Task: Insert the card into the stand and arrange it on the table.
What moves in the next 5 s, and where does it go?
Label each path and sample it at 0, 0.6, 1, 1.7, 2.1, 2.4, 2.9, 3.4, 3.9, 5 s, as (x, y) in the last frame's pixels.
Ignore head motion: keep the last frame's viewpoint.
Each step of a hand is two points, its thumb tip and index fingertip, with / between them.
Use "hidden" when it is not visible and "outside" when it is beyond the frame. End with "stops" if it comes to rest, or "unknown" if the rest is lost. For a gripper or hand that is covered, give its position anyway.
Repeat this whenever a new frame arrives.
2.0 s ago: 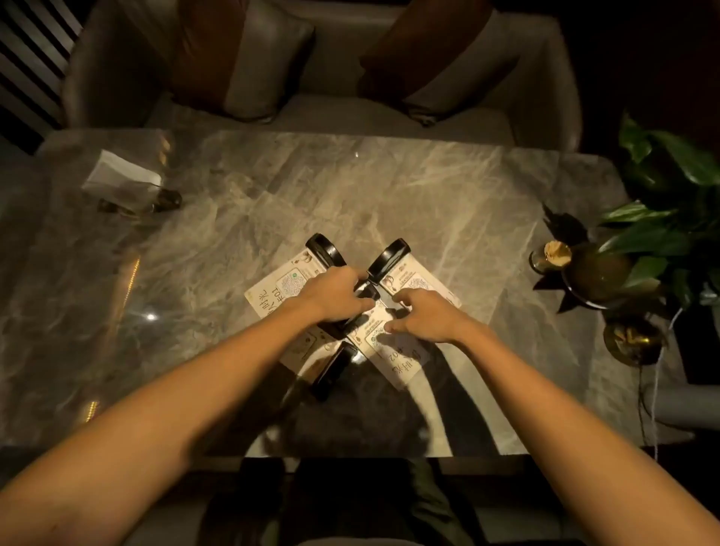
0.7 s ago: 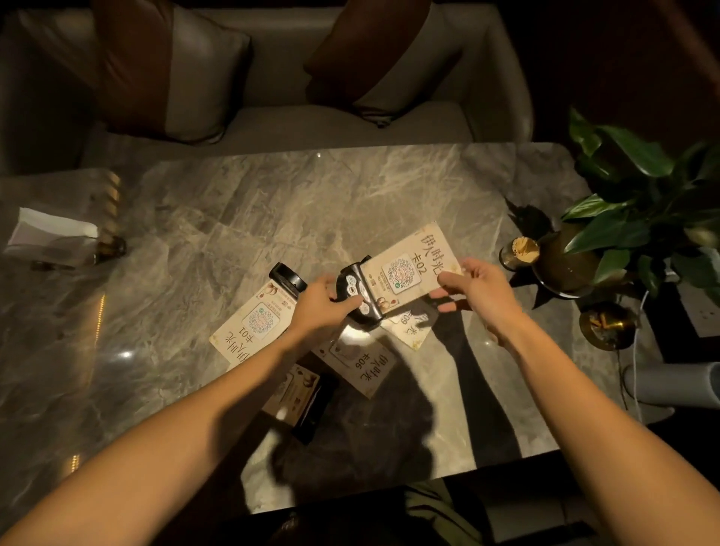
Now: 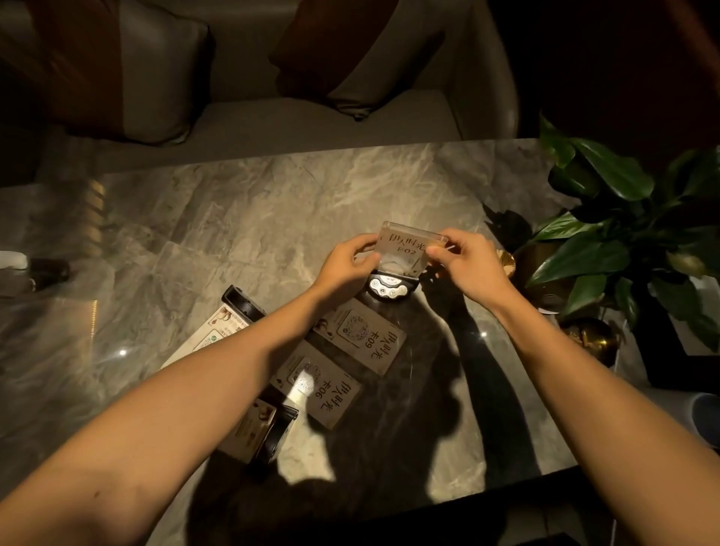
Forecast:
acrylic sign stand with card 09: (360, 333) (358, 328) (365, 320) (329, 298) (338, 302) stops
acrylic sign stand with card 06: (315, 383) (315, 383) (315, 383) (315, 383) (315, 383) (306, 381) (323, 369) (326, 351) (316, 362) (296, 368)
acrylic sign stand with card 10: (254, 429) (254, 429) (254, 429) (254, 429) (254, 429) (254, 429) (254, 429) (254, 429) (254, 429) (237, 430)
left hand: (379, 256)/(384, 240) (332, 300)/(329, 280) (328, 302)/(318, 279) (315, 279)/(316, 276) (309, 302)/(308, 290) (281, 343)/(280, 320) (272, 355)/(268, 339) (299, 350)/(289, 313) (289, 352)/(293, 341) (208, 438)/(202, 444)
right hand: (432, 246)/(425, 249) (416, 315)/(420, 318) (398, 347)/(391, 346) (359, 282)/(355, 281) (365, 292)/(362, 285) (360, 344)/(374, 333) (355, 396)/(354, 399) (353, 352)/(350, 342) (331, 356)/(331, 349) (254, 426)/(252, 414)

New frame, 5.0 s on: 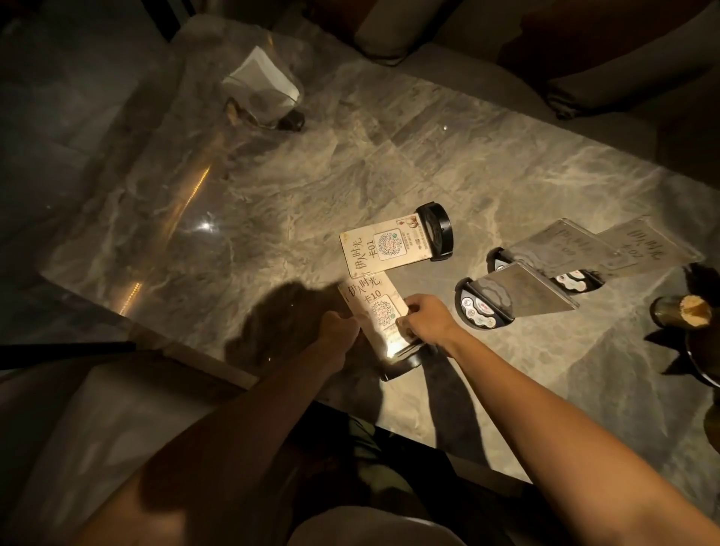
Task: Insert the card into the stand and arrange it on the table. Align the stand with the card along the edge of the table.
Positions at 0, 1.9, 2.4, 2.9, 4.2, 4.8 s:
acrylic sign stand with card 02: (624, 253) (624, 253) (624, 253) (624, 253) (624, 253) (637, 260)
acrylic sign stand with card 10: (382, 321) (408, 305) stops
acrylic sign stand with card 01: (396, 242) (388, 243) (398, 241) (403, 197) (460, 196) (460, 196)
right hand: (404, 324)/(402, 315) (397, 220)/(390, 211) (393, 233)/(387, 214) (412, 181)/(416, 179) (691, 226)/(714, 195) (673, 261)/(667, 258)

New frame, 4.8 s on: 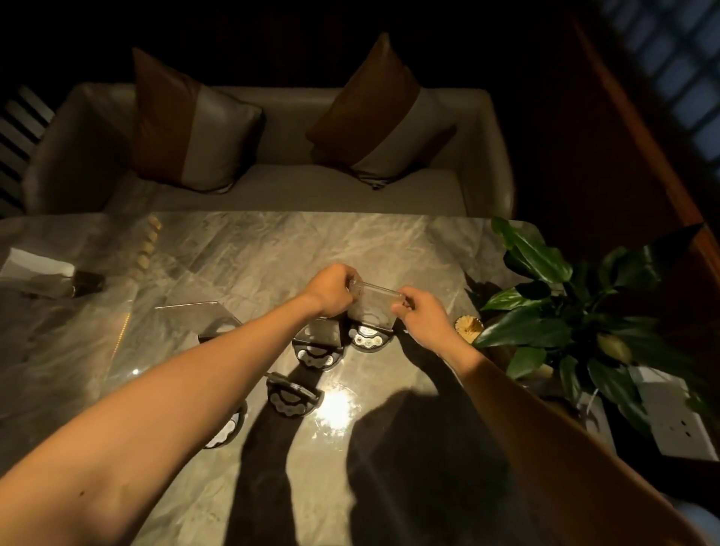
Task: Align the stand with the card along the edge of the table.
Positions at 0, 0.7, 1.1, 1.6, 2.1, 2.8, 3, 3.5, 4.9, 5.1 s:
acrylic sign stand with card 02: (374, 315) (455, 214) (494, 195) (511, 215) stops
acrylic sign stand with card 09: (319, 341) (319, 341) (319, 341) (319, 341) (319, 341) (319, 338) (319, 333) (383, 258) (450, 209) (450, 209)
left hand: (352, 296)/(359, 293) (436, 199)/(437, 199) (482, 183)/(478, 183) (500, 204)/(497, 205) (463, 195)/(458, 187) (314, 332)/(316, 301) (298, 326)/(301, 317) (369, 221)/(372, 225) (395, 217)/(387, 209) (352, 263)/(346, 249)
right hand: (398, 307)/(393, 306) (491, 179)/(485, 177) (529, 166)/(525, 170) (546, 193)/(540, 193) (552, 182)/(568, 159) (328, 346)/(319, 321) (334, 324)/(325, 322) (405, 217)/(400, 214) (419, 209)/(429, 178) (358, 262)/(369, 224)

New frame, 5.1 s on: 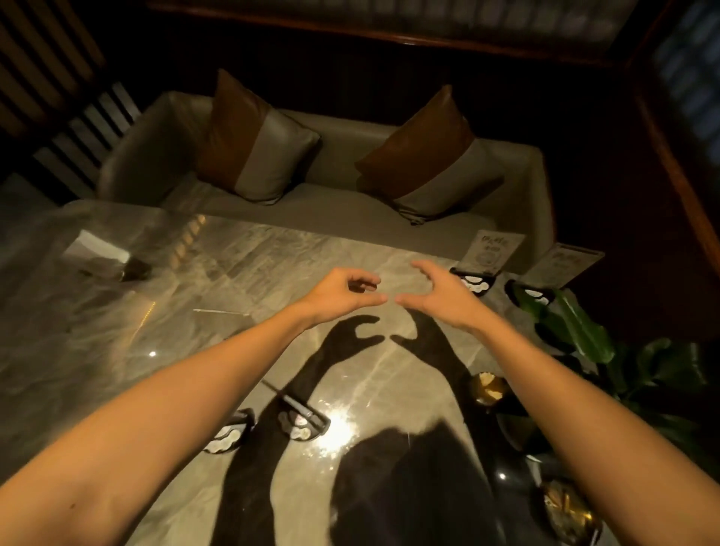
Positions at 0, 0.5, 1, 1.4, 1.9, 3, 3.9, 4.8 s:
acrylic sign stand with card 06: (299, 413) (303, 407) (337, 357) (403, 276) (417, 260) stops
acrylic sign stand with card 01: (226, 323) (226, 323) (226, 323) hidden hidden (229, 333) (344, 248) (350, 240)
left hand: (382, 303)/(378, 287) (274, 399)/(299, 376) (322, 328)/(305, 331) (394, 253)/(392, 258) (407, 242)/(407, 241) (213, 320)/(217, 310) (334, 231)/(336, 232) (212, 323)/(218, 317)
right hand: (388, 303)/(404, 266) (296, 438)/(296, 402) (361, 329)/(358, 329) (425, 248)/(421, 247) (440, 240)/(437, 231) (246, 317)/(240, 310) (370, 231)/(364, 228) (222, 390)/(210, 367)

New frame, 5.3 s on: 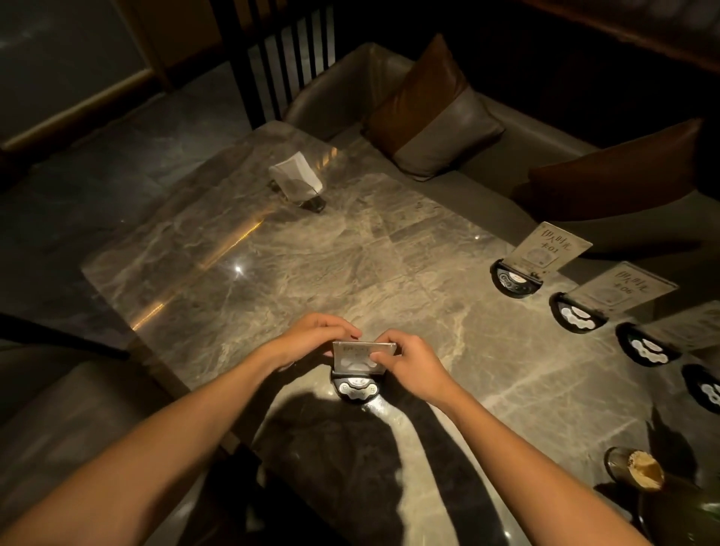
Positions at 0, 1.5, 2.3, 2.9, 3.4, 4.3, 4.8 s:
acrylic sign stand with card 02: (705, 385) (705, 385) outside outside outside outside outside
acrylic sign stand with card 09: (677, 331) (677, 331) (677, 331) (701, 340) (716, 352) (711, 351) (708, 351)
acrylic sign stand with card 10: (360, 368) (466, 240) (447, 224) stops
left hand: (351, 335)/(360, 337) (481, 212)/(477, 206) outside outside outside stops
right hand: (375, 357)/(375, 356) (525, 221)/(530, 199) outside outside outside outside outside

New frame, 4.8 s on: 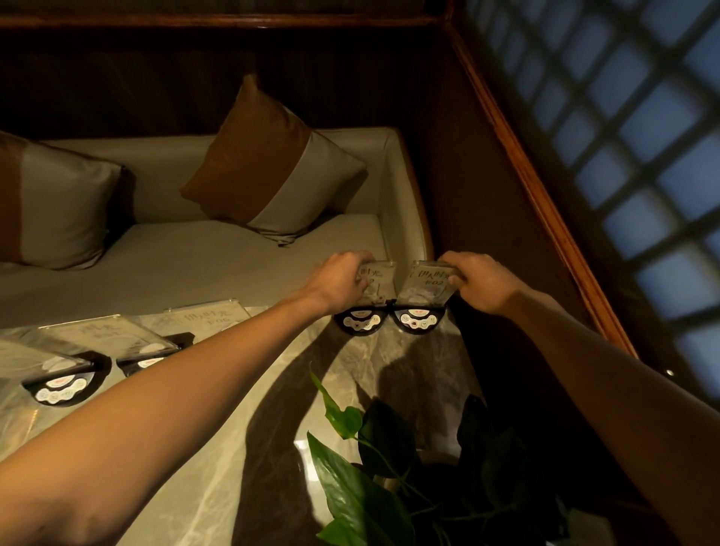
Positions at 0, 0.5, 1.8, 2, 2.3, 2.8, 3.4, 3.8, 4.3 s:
acrylic sign stand with card 09: (368, 296) (349, 307) stops
acrylic sign stand with card 06: (214, 319) (214, 319) (275, 300) (287, 302) (288, 301) (284, 300) stops
left hand: (366, 276)/(373, 261) (336, 267)/(336, 253) (252, 274)/(258, 264) (266, 276)/(272, 269) stops
right hand: (452, 277)/(437, 269) (444, 263)/(445, 233) (292, 267)/(290, 268) (304, 271)/(300, 270) (310, 269)/(304, 272) (310, 275)/(303, 275) (308, 271)/(303, 270) (316, 271)/(310, 270) (313, 268)/(309, 269)

